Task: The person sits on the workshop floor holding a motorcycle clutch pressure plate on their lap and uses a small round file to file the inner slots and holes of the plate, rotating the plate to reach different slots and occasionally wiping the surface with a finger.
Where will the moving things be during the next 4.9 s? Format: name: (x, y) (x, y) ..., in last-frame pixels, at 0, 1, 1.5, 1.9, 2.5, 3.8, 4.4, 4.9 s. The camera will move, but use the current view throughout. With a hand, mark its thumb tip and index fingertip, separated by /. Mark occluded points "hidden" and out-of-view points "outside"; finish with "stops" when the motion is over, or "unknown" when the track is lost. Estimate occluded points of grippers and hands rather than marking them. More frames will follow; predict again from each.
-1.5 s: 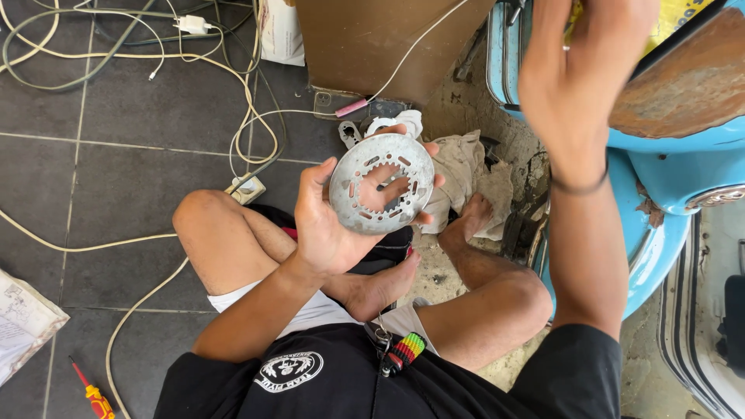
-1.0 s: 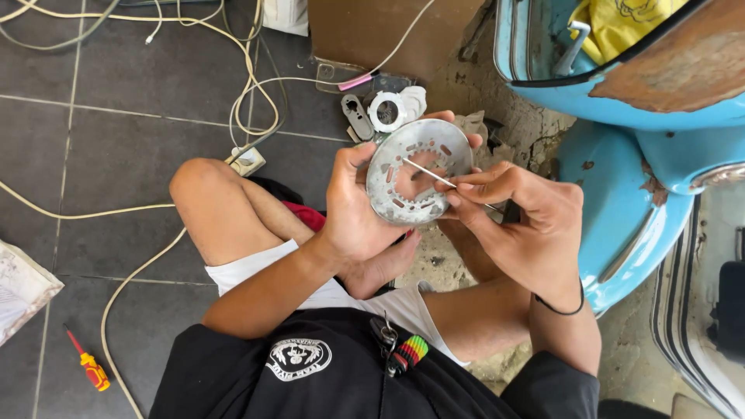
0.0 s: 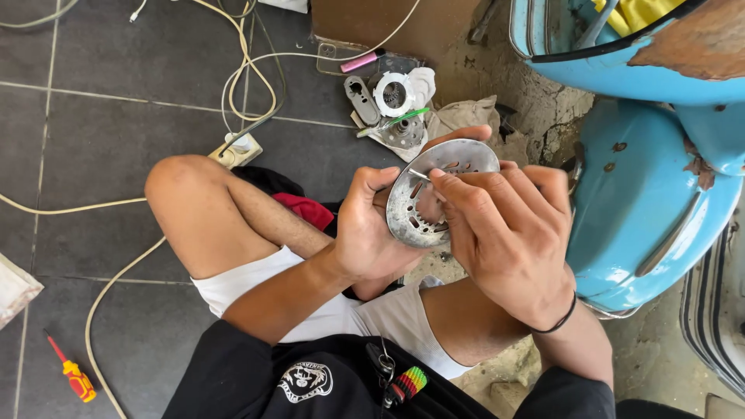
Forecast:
round slotted metal clutch plate: (440, 192) (438, 194) (431, 201) (429, 201) (429, 209) stops
small thin metal file: (427, 178) (407, 190) (404, 194) (398, 195) (408, 198) (404, 195) (418, 186) (422, 192)
left hand: (393, 171)/(443, 171) (398, 175)/(446, 182) (390, 181)/(437, 189) (392, 183)/(423, 199) (390, 185)/(427, 199) (386, 191)/(416, 211) (390, 195)/(421, 208) (386, 193)/(421, 208)
right hand: (449, 182)/(438, 175) (438, 202)/(425, 186) (433, 204)/(421, 190) (420, 210)/(410, 193) (432, 209)/(423, 195) (425, 212)/(421, 193) (424, 205)/(426, 192) (427, 209)/(431, 199)

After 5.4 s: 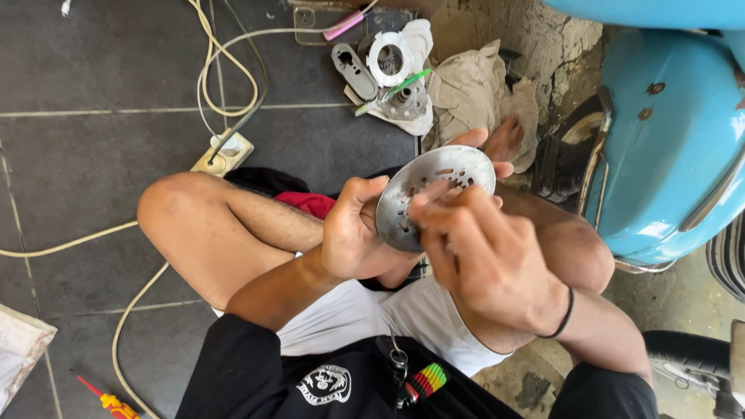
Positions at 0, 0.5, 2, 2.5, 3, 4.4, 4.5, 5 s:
round slotted metal clutch plate: (435, 198) (434, 201) (437, 198) (438, 194) (443, 183) (437, 192) stops
small thin metal file: (412, 203) (408, 200) (434, 169) (440, 163) (441, 158) (426, 166) (424, 172) (427, 173)
left hand: (381, 181)/(429, 193) (382, 185)/(426, 197) (386, 187)/(445, 184) (385, 191)/(453, 169) (386, 198)/(453, 115) (394, 187)/(450, 139) (394, 188)/(452, 142) (389, 186)/(447, 135)
right hand: (436, 207)/(430, 195) (432, 207)/(428, 197) (443, 192)/(442, 178) (445, 188)/(446, 180) (443, 179)/(444, 175) (441, 176)/(446, 174) (436, 183)/(444, 178) (441, 186)/(443, 178)

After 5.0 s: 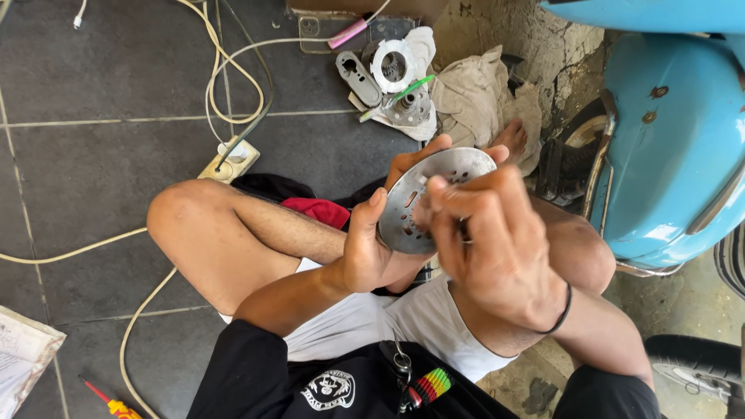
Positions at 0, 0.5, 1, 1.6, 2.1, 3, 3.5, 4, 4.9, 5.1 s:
round slotted metal clutch plate: (436, 200) (434, 203) (434, 200) (433, 200) (435, 201) (421, 189) (407, 183) (423, 180) (419, 198) (420, 199)
small thin metal file: (426, 182) (416, 190) (419, 182) (416, 191) (416, 190) (561, 181) (486, 160) (493, 135) (397, 206) (401, 197)
left hand: (388, 195)/(445, 144) (388, 199)/(440, 146) (388, 197)/(438, 141) (383, 200)/(435, 146) (390, 201)/(440, 145) (361, 188)/(425, 110) (339, 189)/(402, 105) (366, 174)/(438, 106) (364, 204)/(428, 130) (363, 205)/(427, 132)
right hand: (439, 195)/(442, 187) (433, 189)/(441, 194) (435, 187)/(437, 187) (433, 191)/(437, 193) (433, 191)/(438, 192) (596, 176)/(543, 192) (461, 170)/(474, 176) (481, 136)/(480, 119) (419, 208)/(421, 215) (427, 207)/(422, 206)

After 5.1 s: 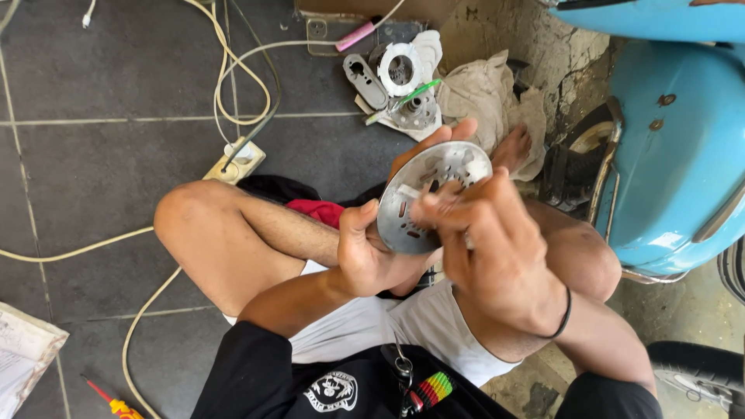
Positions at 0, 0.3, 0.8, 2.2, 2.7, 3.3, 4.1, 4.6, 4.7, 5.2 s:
small thin metal file: (414, 194) (409, 209) (402, 223) (432, 190) (428, 193) (420, 202) (431, 187) (414, 204) (430, 191) (435, 187)
left hand: (376, 201)/(443, 129) (378, 205)/(447, 135) (381, 204)/(455, 138) (386, 198)/(460, 137) (386, 198)/(457, 136) (382, 201)/(455, 138) (381, 199)/(452, 136) (382, 198)/(457, 137) stops
right hand: (440, 205)/(436, 204) (435, 211)/(433, 218) (442, 225)/(429, 227) (458, 203)/(450, 203) (452, 205)/(444, 205) (450, 203)/(447, 211) (454, 196)/(453, 202) (448, 208)/(441, 212) (448, 206)/(442, 213) (445, 199)/(451, 214)

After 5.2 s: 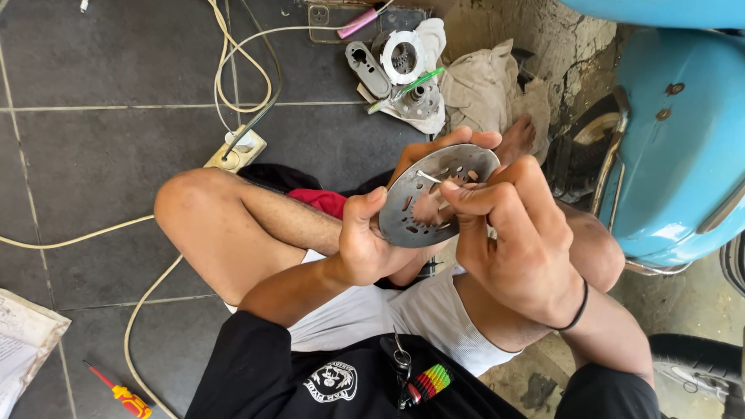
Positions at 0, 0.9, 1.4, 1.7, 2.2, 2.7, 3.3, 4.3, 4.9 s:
small thin metal file: (438, 182) (414, 199) (426, 186) (419, 195) (429, 184) (438, 182) (412, 201) (435, 183) (414, 200)
right hand: (447, 194)/(453, 209) (444, 211)/(435, 209) (447, 202)/(438, 204) (447, 205)/(438, 203) (451, 202)/(439, 204) (455, 203)/(446, 196) (447, 214)/(437, 206) (456, 204)/(446, 201) (452, 209)/(441, 203)

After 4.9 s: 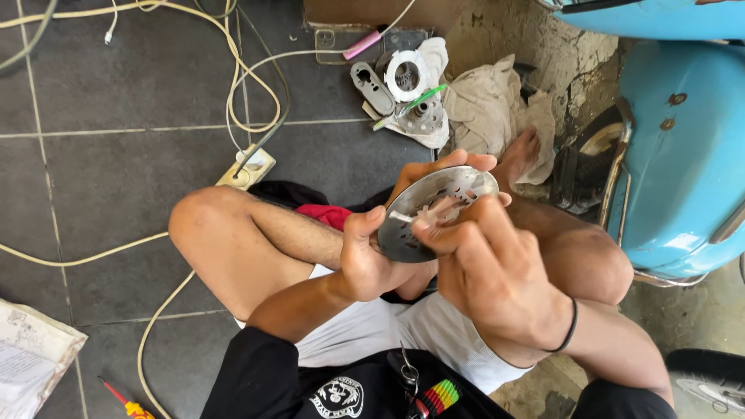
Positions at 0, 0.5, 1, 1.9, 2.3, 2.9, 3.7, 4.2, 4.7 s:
round slotted metal clutch plate: (438, 213) (436, 212) (437, 212) (432, 211) (439, 201) stops
small thin metal file: (409, 219) (415, 211) (423, 203) (420, 209) (425, 199) (409, 213) (423, 200) stops
left hand: (385, 211)/(457, 157) (384, 209)/(459, 156) (384, 210)/(458, 156) (371, 205)/(442, 155) (376, 195)/(431, 147) stops
right hand: (447, 226)/(434, 222) (444, 222)/(436, 218) (448, 218)/(437, 216) (453, 210)/(449, 215) (448, 207)/(445, 210) (449, 219)/(432, 211) (451, 205)/(443, 200) (448, 214)/(435, 210) (448, 215)/(429, 213)

